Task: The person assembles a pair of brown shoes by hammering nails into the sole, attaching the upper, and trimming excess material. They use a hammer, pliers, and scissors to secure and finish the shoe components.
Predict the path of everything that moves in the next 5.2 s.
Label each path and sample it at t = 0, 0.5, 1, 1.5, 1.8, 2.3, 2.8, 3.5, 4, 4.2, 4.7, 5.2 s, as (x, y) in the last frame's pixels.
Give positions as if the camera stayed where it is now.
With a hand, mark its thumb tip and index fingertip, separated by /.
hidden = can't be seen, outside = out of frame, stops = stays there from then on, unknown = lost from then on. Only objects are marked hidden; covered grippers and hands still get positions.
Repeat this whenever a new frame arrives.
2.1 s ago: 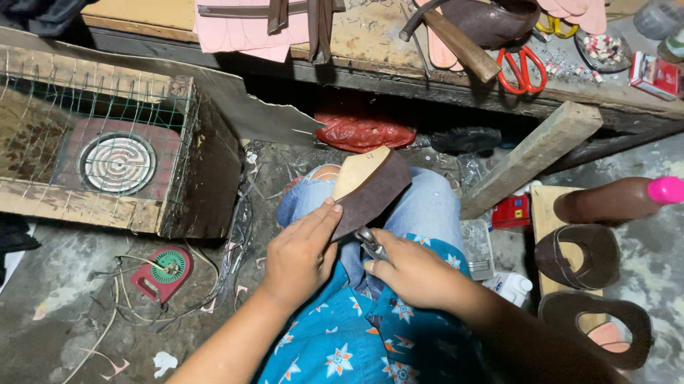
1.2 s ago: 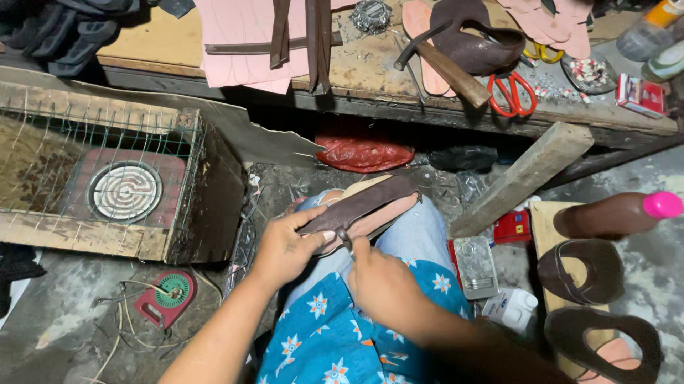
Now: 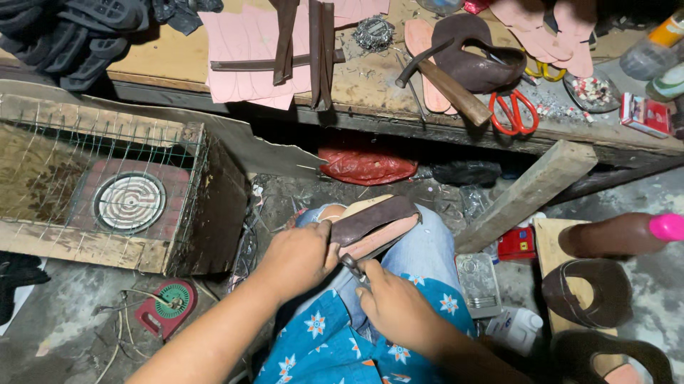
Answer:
brown shoe upper on wooden last: (369, 225) (363, 227) (329, 213) (305, 204) (318, 215) (331, 252) (296, 211) (285, 228) (290, 221) (280, 208) (388, 196) (377, 219)
metal pliers with grey handles: (354, 268) (343, 259) (407, 233) (392, 239) (364, 259) (397, 299) (333, 223) (314, 255) (315, 248) (322, 245) (437, 206) (470, 244)
left hand: (336, 248)/(323, 235) (316, 271)/(322, 221) (284, 198)/(290, 185) (310, 203)/(300, 162) (325, 236)/(327, 193) (321, 282)/(350, 241) (300, 231)/(296, 168) (286, 227)/(284, 200) (283, 222)/(271, 187) (289, 210)/(258, 182) (380, 207)/(378, 174) (415, 241)/(423, 211)
right hand: (360, 291)/(363, 267) (347, 282)/(356, 271) (399, 216)/(391, 224) (372, 251)/(363, 225) (365, 281)/(335, 251) (399, 312)/(366, 300) (323, 238)/(329, 230) (314, 265)/(292, 267) (299, 264)/(297, 235) (313, 253)/(293, 247) (409, 219)/(434, 190) (454, 256)/(455, 243)

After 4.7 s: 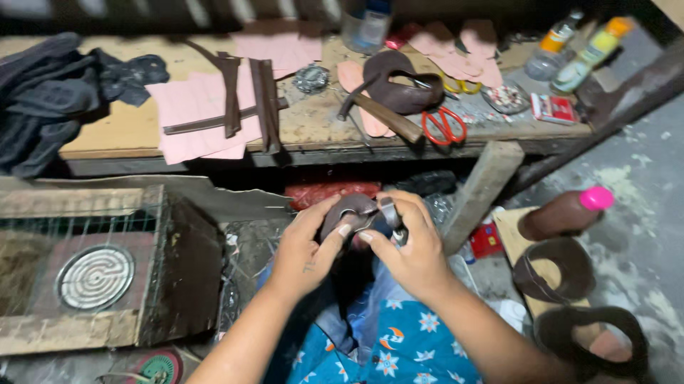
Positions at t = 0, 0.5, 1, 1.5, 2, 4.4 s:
brown shoe upper on wooden last: (348, 219) (347, 242) (340, 257) (352, 247) (352, 251) (388, 239)
metal pliers with grey handles: (392, 219) (438, 248) (424, 272) (409, 254) (411, 254) hidden
left hand: (343, 230)/(336, 201) (386, 256)/(388, 227) (389, 267)/(400, 245) (389, 249)/(384, 219) (384, 259)/(389, 222) (386, 246)/(392, 217)
right hand: (371, 235)/(386, 205) (427, 263)/(426, 250) (422, 299)/(430, 282) (396, 257)/(415, 246) (408, 267)/(407, 245) (377, 274)/(369, 248)

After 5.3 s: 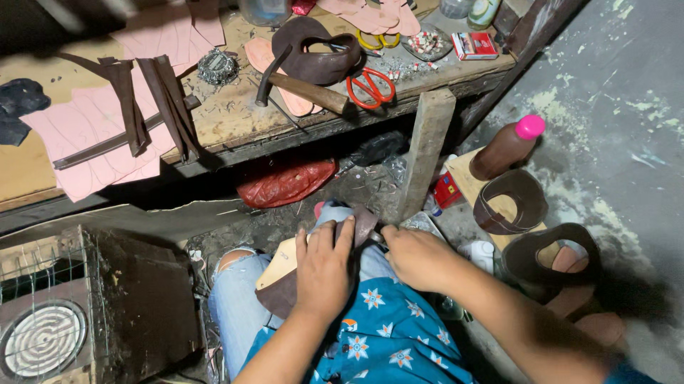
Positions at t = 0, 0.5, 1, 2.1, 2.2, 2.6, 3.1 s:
brown shoe upper on wooden last: (308, 265) (321, 233) (314, 236) (303, 250) (302, 253) (304, 244) (307, 241)
metal pliers with grey handles: (377, 238) (364, 225) (369, 222) (358, 225) (358, 227) (353, 231) hidden
left hand: (349, 254)/(349, 216) (343, 235)/(338, 200) (345, 231)/(341, 200) (344, 237)/(344, 209) (344, 240)/(347, 210) (345, 237)/(341, 209) (345, 233)/(342, 207)
right hand: (388, 255)/(393, 241) (351, 229)/(367, 212) (371, 234)/(380, 222) (367, 238)/(373, 226) (368, 240)/(375, 230) (358, 240)/(361, 227) (370, 231)/(370, 217)

